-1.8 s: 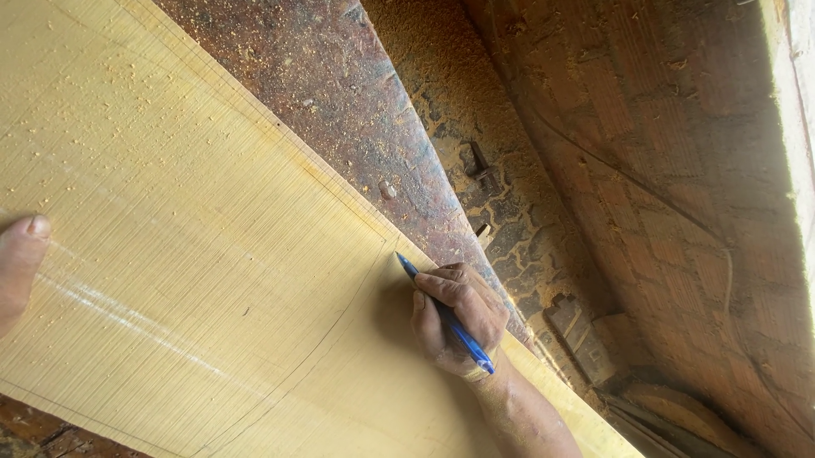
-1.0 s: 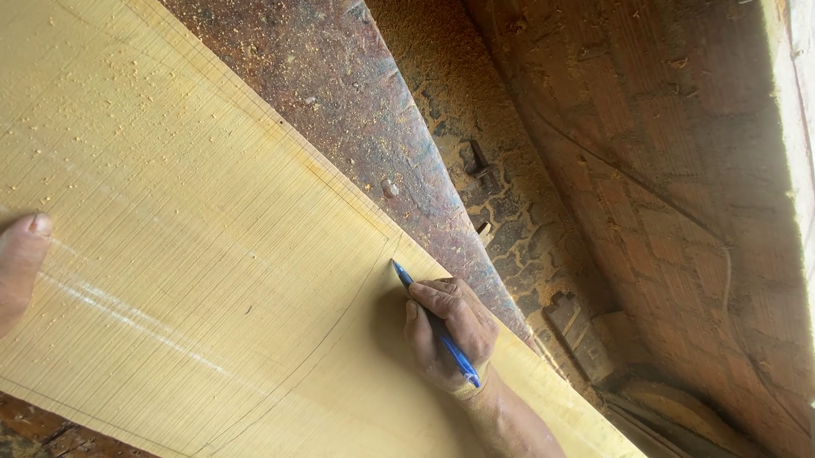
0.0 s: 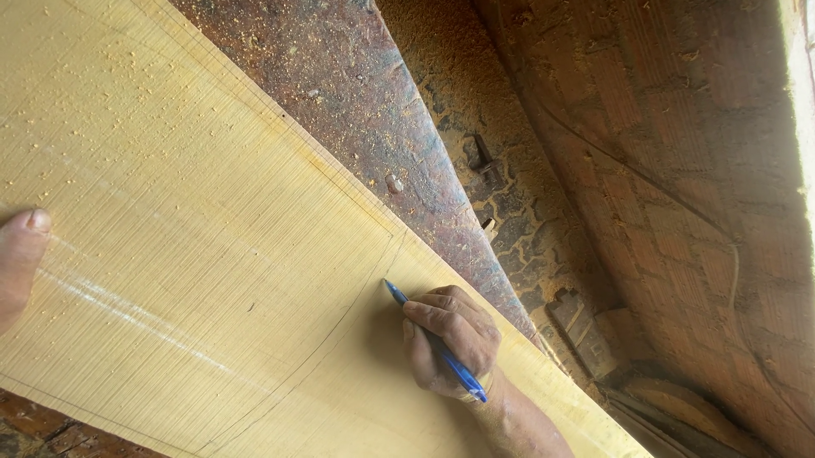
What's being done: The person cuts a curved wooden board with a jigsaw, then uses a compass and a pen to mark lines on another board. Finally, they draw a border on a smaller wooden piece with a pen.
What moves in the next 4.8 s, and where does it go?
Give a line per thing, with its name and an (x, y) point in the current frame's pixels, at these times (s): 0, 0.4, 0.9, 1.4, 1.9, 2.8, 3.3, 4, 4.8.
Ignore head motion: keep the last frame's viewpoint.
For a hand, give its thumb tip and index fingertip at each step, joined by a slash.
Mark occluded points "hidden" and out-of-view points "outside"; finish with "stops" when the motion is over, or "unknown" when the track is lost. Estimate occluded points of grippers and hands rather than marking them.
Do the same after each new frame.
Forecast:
blue ballpoint pen: (436, 340) (429, 344) (426, 348) (421, 356) (418, 362) (423, 366) (401, 381) (397, 391) (380, 410)
left hand: (62, 243)/(75, 232) (62, 240)/(70, 227) (57, 235)/(60, 207) (59, 236)/(58, 206) (56, 240)/(52, 209) (57, 242)/(57, 217) (54, 233)/(38, 214) (55, 228)/(30, 212) (45, 224)/(21, 218)
right hand: (414, 313)/(412, 308) (409, 315)/(412, 310) (405, 321)/(407, 314) (402, 330)/(402, 321) (400, 332)/(398, 327) (403, 346)/(403, 342) (385, 351)/(386, 342) (376, 362)/(376, 357) (363, 377)/(357, 376)

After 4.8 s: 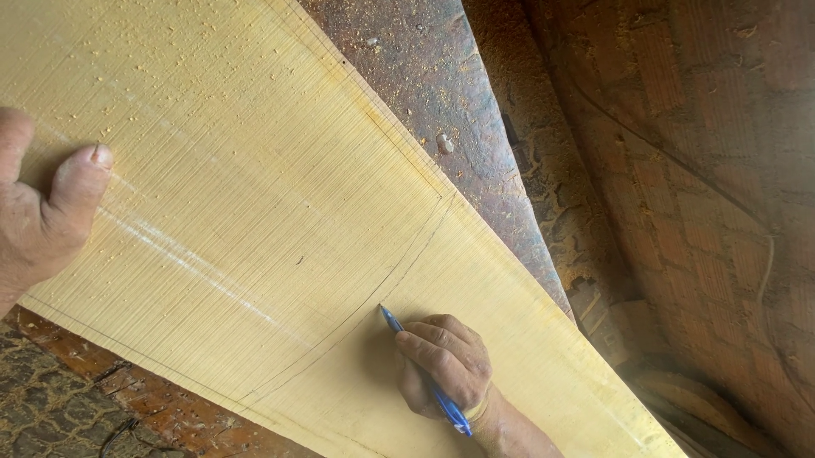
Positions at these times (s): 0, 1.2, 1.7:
blue ballpoint pen: (425, 370) outside outside
left hand: (101, 172)/(76, 166) (84, 172)/(28, 169) (101, 141)/(40, 145)
right hand: (406, 339)/(404, 336) (269, 453)/(264, 448) outside

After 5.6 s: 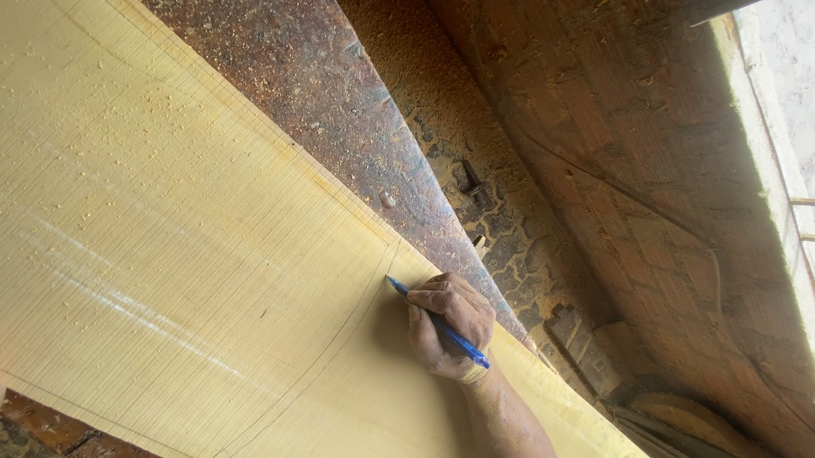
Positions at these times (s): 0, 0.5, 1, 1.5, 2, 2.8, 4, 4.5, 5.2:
blue ballpoint pen: (438, 322) (436, 326) (435, 335) outside outside outside hidden outside outside
right hand: (419, 300)/(417, 299) (417, 304)/(415, 305) (416, 311)/(414, 313) outside outside outside unknown

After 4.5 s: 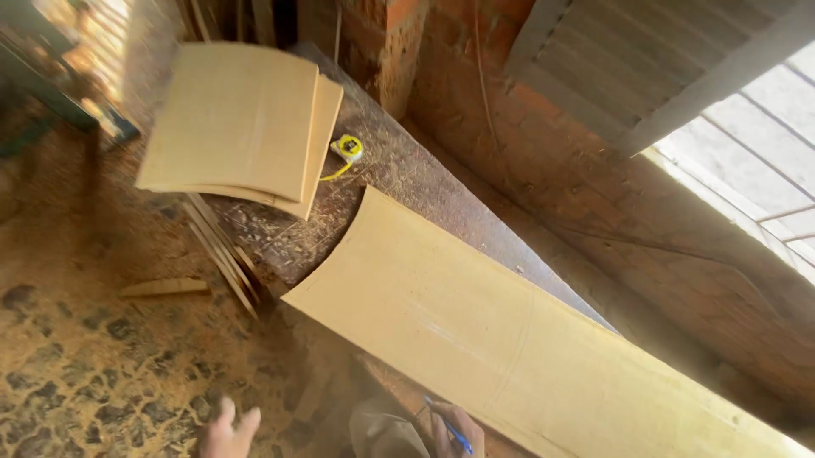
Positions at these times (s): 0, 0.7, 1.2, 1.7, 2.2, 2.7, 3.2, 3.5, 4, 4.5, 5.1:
blue ballpoint pen: (450, 426) (382, 232) (368, 231) (368, 234) (368, 237) (366, 240) (360, 251) (360, 247) (358, 248) (356, 249) (352, 261)
left hand: (250, 419)/(230, 421) (237, 210)/(232, 225) (234, 217)/(205, 209) (232, 217)/(207, 206) (232, 216)/(215, 205) (231, 218)/(214, 205) (231, 219)/(216, 208) (230, 223)/(214, 209) (230, 222)/(212, 207) (232, 218)/(215, 205) (229, 220)/(208, 207)
right hand: (437, 411)/(436, 408) (374, 230)/(373, 221) (361, 226)/(361, 219) (361, 229)/(361, 223) (361, 232)/(360, 226) (360, 235)/(357, 229) (355, 246)/(354, 238) (354, 243)/(354, 233) (352, 243)/(352, 236) (350, 244)/(349, 237) (347, 257)/(346, 248)

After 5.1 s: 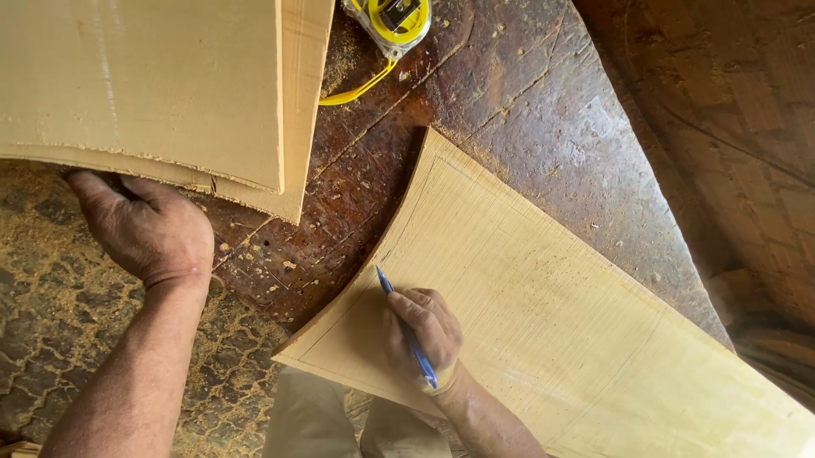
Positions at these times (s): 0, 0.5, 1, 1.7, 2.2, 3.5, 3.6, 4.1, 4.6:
blue ballpoint pen: (407, 327) (401, 330) (399, 333) (389, 345) (385, 346) (327, 410) (329, 411) (319, 418) (322, 416)
left hand: (127, 180)/(61, 152) (129, 174)/(81, 149) (131, 180)/(61, 153) (128, 175)/(67, 152) (133, 173)/(68, 157) (132, 155)/(97, 142) (132, 153)/(91, 139) (132, 156)/(66, 140) (135, 154)/(67, 142)
right hand: (393, 302)/(396, 298) (388, 302)/(391, 298) (383, 308)/(384, 302) (377, 320)/(381, 314) (375, 320)/(378, 313) (312, 382)/(309, 384) (313, 383)/(311, 383) (300, 397)/(301, 393) (302, 391)/(302, 390)

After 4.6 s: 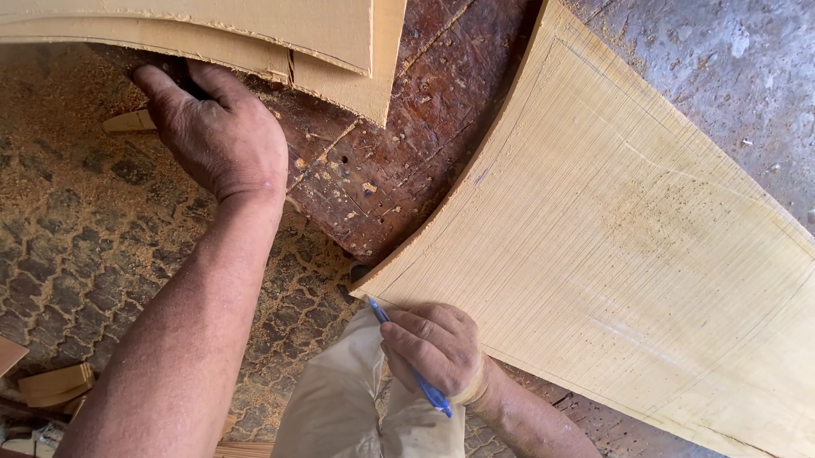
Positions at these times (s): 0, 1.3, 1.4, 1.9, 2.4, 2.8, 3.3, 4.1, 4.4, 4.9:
blue ballpoint pen: (410, 356) (425, 339) (422, 342) (414, 350) (410, 353) (405, 357) (445, 327) (450, 320) stops
left hand: (200, 63)/(132, 52) (201, 66)/(135, 55) (200, 71)/(138, 51) (201, 68)/(144, 49) (202, 68)/(155, 47) (201, 71)/(138, 51) (205, 68)/(158, 46) (205, 73)/(157, 52) (204, 80)/(160, 54) (204, 80)/(151, 55)
right hand: (385, 329)/(388, 326) (408, 313)/(409, 302) (405, 314)/(406, 304) (393, 320)/(395, 317) (386, 327)/(389, 324) (381, 339)/(383, 329) (426, 301)/(423, 291) (430, 296)/(429, 284) stops

